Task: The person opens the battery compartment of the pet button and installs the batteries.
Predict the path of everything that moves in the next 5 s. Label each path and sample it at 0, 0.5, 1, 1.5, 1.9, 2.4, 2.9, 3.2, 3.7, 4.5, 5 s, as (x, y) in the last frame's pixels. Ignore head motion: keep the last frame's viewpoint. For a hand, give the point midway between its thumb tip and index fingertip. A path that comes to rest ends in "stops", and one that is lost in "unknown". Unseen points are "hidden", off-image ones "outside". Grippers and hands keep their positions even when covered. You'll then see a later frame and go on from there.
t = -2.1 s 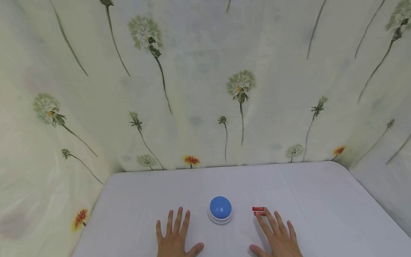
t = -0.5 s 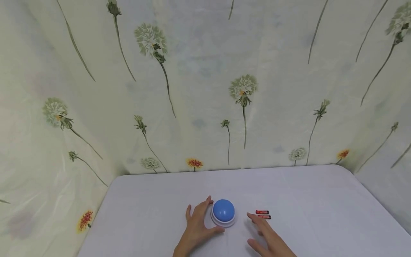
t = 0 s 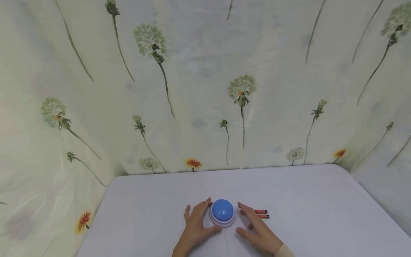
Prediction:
right hand: (244, 212) (236, 210) (234, 210) (235, 208) (235, 207) (237, 210) (236, 210) (236, 210) (238, 206) (238, 206) (235, 209)

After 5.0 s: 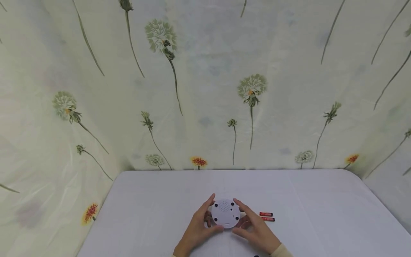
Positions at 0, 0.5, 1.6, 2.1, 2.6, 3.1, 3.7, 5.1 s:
right hand: (240, 211) (241, 212) (246, 210) (242, 215) (239, 216) (235, 216) (235, 216) (234, 219)

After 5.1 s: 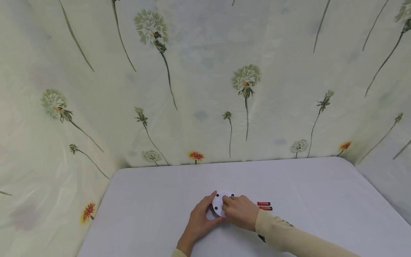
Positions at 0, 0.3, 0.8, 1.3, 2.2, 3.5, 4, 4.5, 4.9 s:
white battery compartment cover: (221, 208) (221, 209) (222, 209) (221, 208) (221, 208) (223, 208) (223, 208) (223, 211) (229, 213)
right hand: (232, 210) (232, 211) (233, 210) (232, 210) (233, 210) (234, 210) (234, 211) (236, 214) (241, 215)

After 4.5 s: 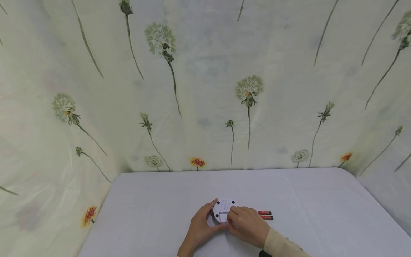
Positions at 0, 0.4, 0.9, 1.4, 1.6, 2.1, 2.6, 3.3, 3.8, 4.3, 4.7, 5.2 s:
white battery compartment cover: (224, 218) (230, 220) (237, 223) (247, 229) (254, 231) (260, 238) (261, 242) (261, 242) (264, 243) stops
right hand: (237, 221) (242, 223) (249, 226) (258, 233) (266, 234) (272, 240) (271, 244) (272, 243) (277, 217) stops

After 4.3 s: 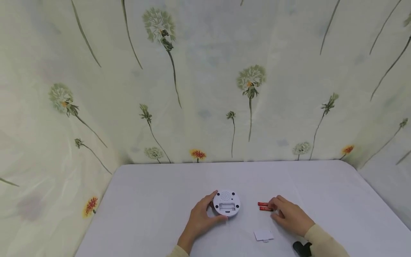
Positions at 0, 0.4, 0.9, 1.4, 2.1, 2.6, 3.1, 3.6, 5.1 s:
red AAA battery: (266, 208) (266, 210) (267, 209) (262, 207) (248, 203) (241, 203) (236, 205) (237, 204) (233, 204)
right hand: (275, 208) (276, 209) (275, 209) (269, 207) (259, 203) (250, 203) (244, 203) (245, 201) (241, 201)

